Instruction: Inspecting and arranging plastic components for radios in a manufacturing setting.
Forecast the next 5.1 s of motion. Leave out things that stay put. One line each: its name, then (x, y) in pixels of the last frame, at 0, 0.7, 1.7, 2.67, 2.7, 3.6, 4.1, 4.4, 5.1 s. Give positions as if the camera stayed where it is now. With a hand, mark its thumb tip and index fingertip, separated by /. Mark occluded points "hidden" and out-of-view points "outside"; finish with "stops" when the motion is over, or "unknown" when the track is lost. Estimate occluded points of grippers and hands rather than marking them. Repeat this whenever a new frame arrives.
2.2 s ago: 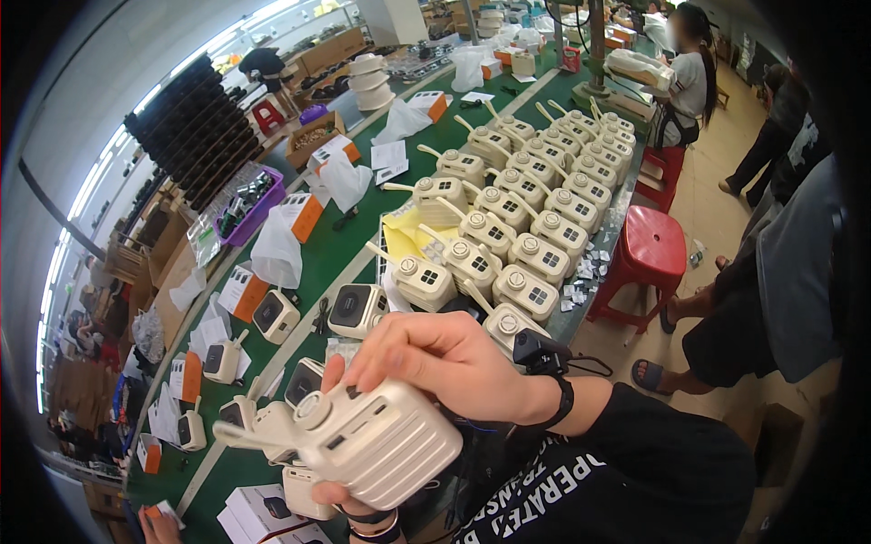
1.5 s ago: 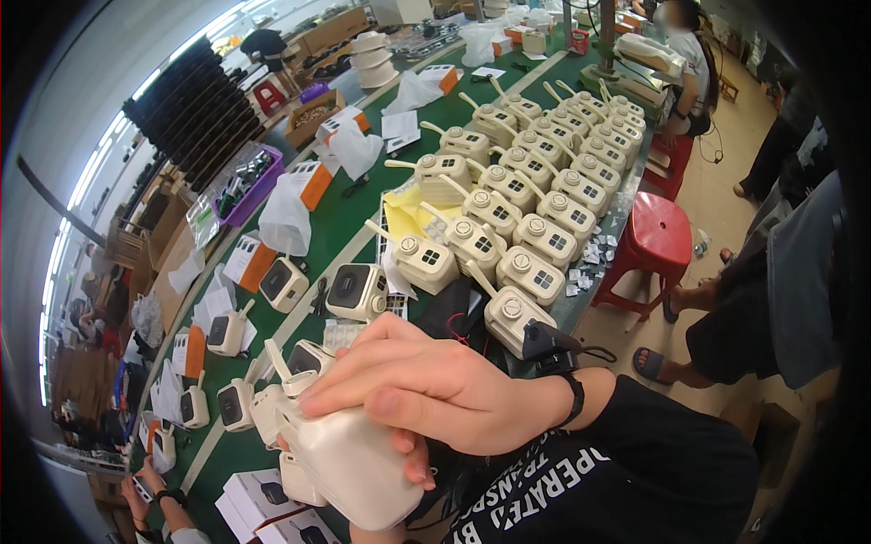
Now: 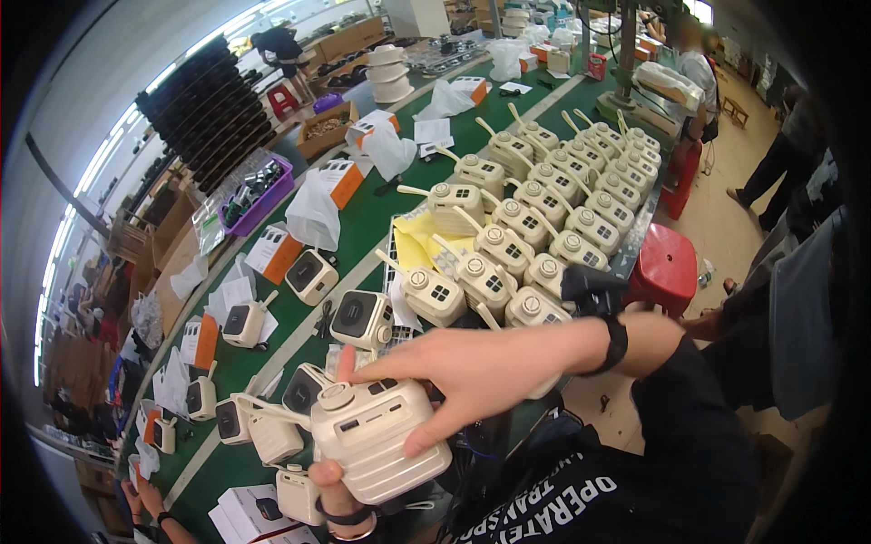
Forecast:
cream radio with strap: (381, 438) (387, 167) (463, 108) stops
cream radio with strap: (312, 276) (324, 265) (511, 450) (437, 428) (439, 427) (418, 422) (451, 459) (462, 445) (452, 441)
left hand: (342, 461)/(357, 376) (331, 289)/(298, 255) (465, 475)/(410, 413) (355, 429)/(345, 377) (355, 429)/(344, 376) (354, 445)/(372, 376) (346, 494)/(369, 397) (351, 489)/(372, 397) (356, 477)/(377, 393)
right hand: (405, 443)/(365, 387) (378, 175)/(386, 177) (493, 466)/(447, 370) (463, 380)/(417, 343) (462, 386)/(416, 342) (435, 491)/(415, 431) (446, 424)/(414, 384) (457, 363)/(419, 383) (452, 417)/(430, 398)

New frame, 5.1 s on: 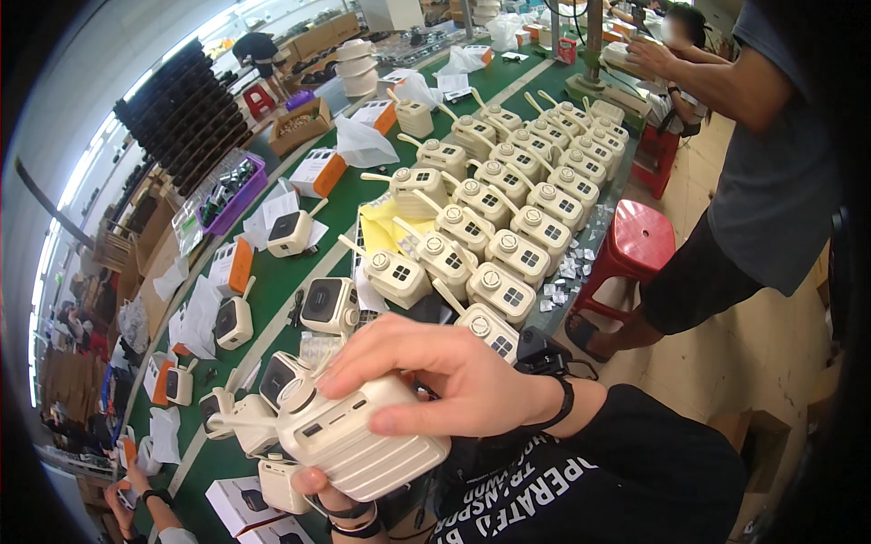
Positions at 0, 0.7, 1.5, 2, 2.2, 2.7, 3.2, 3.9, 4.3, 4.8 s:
cream radio with strap: (362, 435) (351, 443) (338, 145) stops
cream radio with strap: (290, 233) (290, 233) (290, 233) (269, 164) (279, 171) (158, 200) (508, 191) (583, 232) (532, 247) (380, 401)
cream radio with strap: (233, 322) (233, 322) (252, 295) (252, 291) (200, 353) (229, 461) (227, 464) stops
cream radio with strap: (180, 385) (180, 385) (180, 385) (180, 385) (180, 385) (180, 385) (193, 315) (181, 351) (207, 482) (191, 486)
left hand: (298, 468)/(323, 386) (265, 430)/(358, 370) (258, 291)/(220, 294) (257, 296)/(226, 303) (203, 380)/(186, 373) (239, 468)/(204, 464) (226, 339)/(191, 332) (197, 378)/(173, 382) (221, 485)/(211, 496) (341, 528)/(247, 398)
right hand: (367, 411)/(345, 391) (378, 359)/(334, 386) (363, 158)/(372, 146) (324, 194)/(329, 162) (319, 208)/(338, 184) (286, 184)/(309, 154) (454, 239)/(427, 106) (562, 273)/(582, 191) (530, 322)/(535, 194) (405, 443)/(368, 405)

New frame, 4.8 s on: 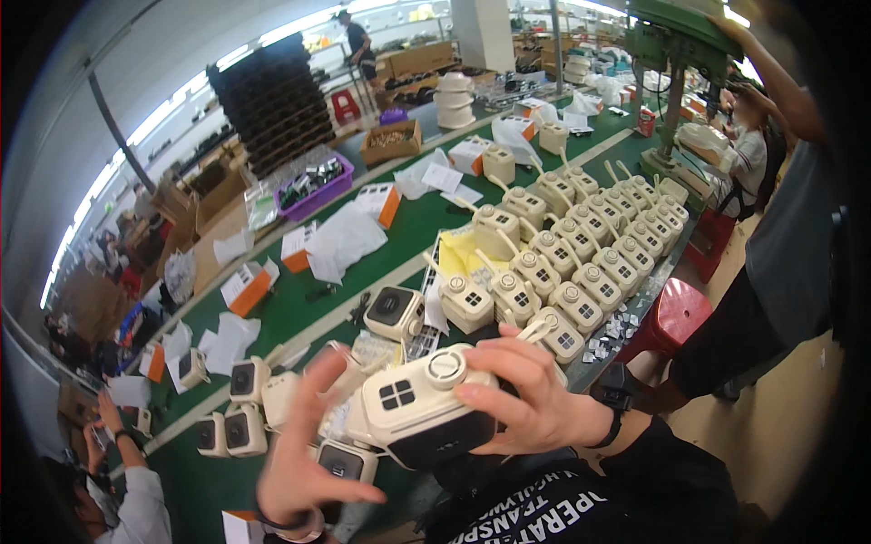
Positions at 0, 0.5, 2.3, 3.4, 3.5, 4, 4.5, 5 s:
cream radio with strap: (429, 405) (409, 435) (405, 431) (417, 409) (404, 395) (389, 391) (380, 410) (390, 455)
left hand: (381, 503)/(327, 363) (410, 477)/(354, 401) (367, 449)/(350, 380) (333, 414)/(369, 379) (341, 435)/(343, 368) (316, 383)/(381, 367) (314, 390)/(352, 367) (399, 520)/(334, 408)
right hand: (467, 434)/(469, 382) (457, 469)/(431, 397) (427, 404)/(397, 375) (462, 326)/(416, 339) (481, 324)/(418, 327) (469, 387)/(417, 327) (419, 378)/(400, 340) (411, 466)/(389, 396)

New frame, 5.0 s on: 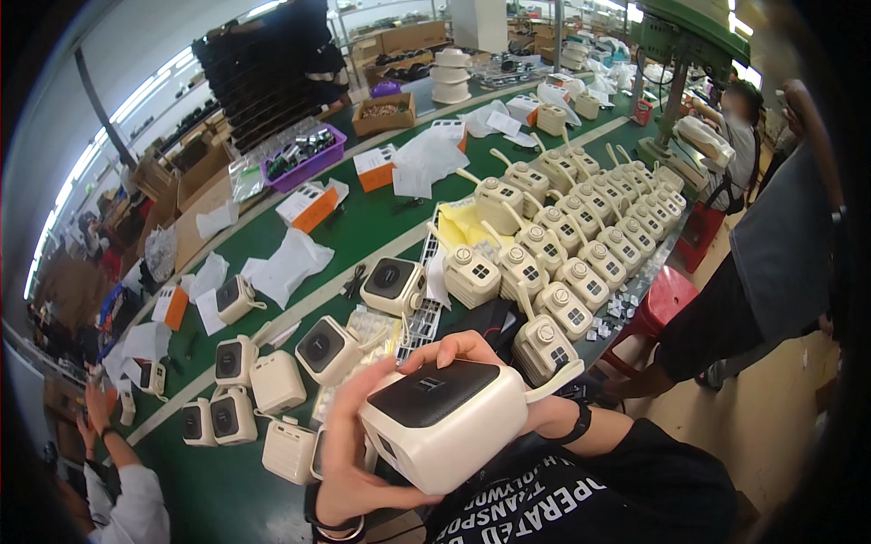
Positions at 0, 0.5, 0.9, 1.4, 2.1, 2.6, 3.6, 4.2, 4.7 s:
cream radio with strap: (444, 419) (395, 410) (374, 405) (400, 203) (432, 175) stops
cream radio with strap: (235, 298) (235, 298) (235, 298) (235, 298) (271, 277) (293, 293) (486, 413) (460, 368) (468, 328)
left hand: (450, 492)/(377, 372) (384, 439)/(405, 460) (375, 443)/(389, 457) outside (263, 273)/(246, 250) (278, 271)/(260, 252) (484, 465)/(448, 377) (402, 371)/(386, 335) (399, 359)/(364, 307)
right hand: (462, 431)/(434, 357) (481, 424)/(396, 359) (413, 431)/(378, 354) (387, 211)/(416, 191) (468, 243)/(459, 185) (601, 281)/(603, 256) (514, 452)/(462, 372) (507, 330)/(454, 332) (472, 375)/(492, 297)

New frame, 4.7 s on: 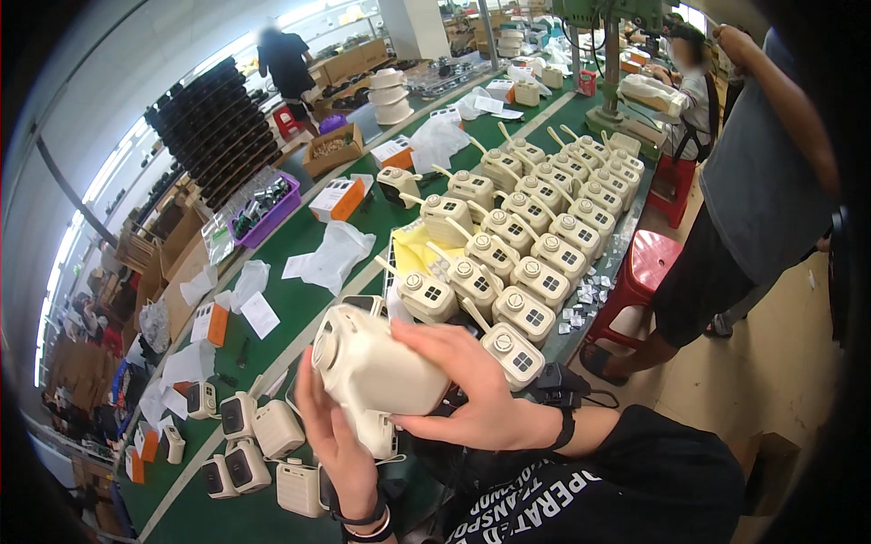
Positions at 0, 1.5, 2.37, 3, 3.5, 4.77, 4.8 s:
cream radio with strap: (381, 364) (390, 407) (429, 231) stops
cream radio with strap: (362, 305) (362, 305) (362, 305) (346, 293) (388, 389) (413, 258) (411, 256)
left hand: (336, 399)/(305, 355) (370, 428)/(342, 365) (326, 333)/(296, 310) (318, 287)/(342, 284) (297, 372)/(351, 347) (310, 399)/(279, 354) (313, 404)/(282, 355)
right hand: (408, 403)/(404, 330) (434, 397)/(403, 345) (430, 242)/(444, 224) (459, 344)/(444, 284) (438, 454)/(419, 324) (408, 263)/(418, 226) (409, 265)/(421, 226)

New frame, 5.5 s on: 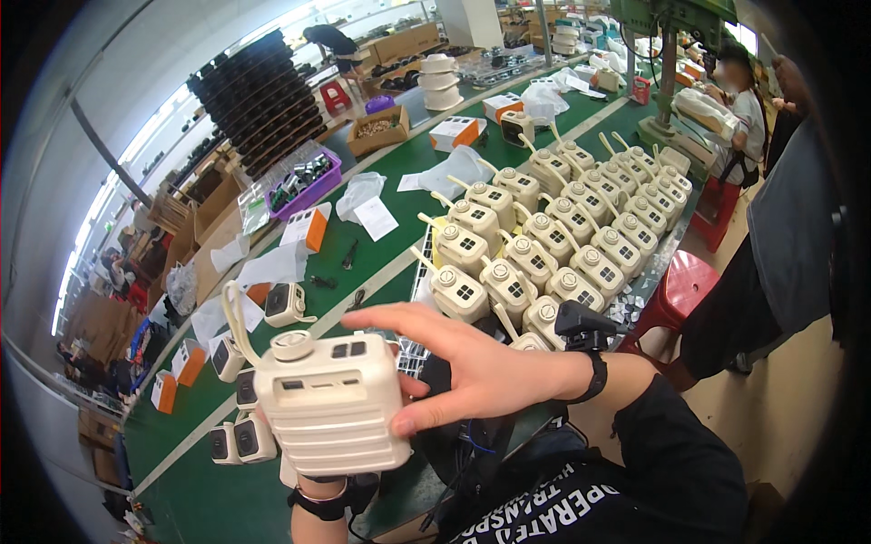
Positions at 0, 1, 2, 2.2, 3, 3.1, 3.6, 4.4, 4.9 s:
cream radio with strap: (331, 404) (401, 396) (386, 434) (398, 425) (416, 246) stops
cream radio with strap: (284, 303) (284, 303) (284, 303) (284, 303) (284, 303) (284, 303) (350, 249) (469, 306) (488, 402)
left hand: (261, 386)/(363, 341) (354, 424)/(353, 365) (345, 422)/(409, 411) (340, 425)/(410, 406) (418, 260)/(394, 263) (406, 252)/(392, 269) (350, 241)/(312, 243) (405, 350)/(402, 292) (471, 464)/(441, 387)
right hand: (399, 426)/(362, 314) (431, 363)/(413, 335) (444, 397)/(398, 372) (446, 393)/(405, 360) (578, 318)/(562, 297) (574, 320)/(561, 298) (595, 303)/(581, 287) (463, 365)/(485, 262) (506, 450)/(469, 364)

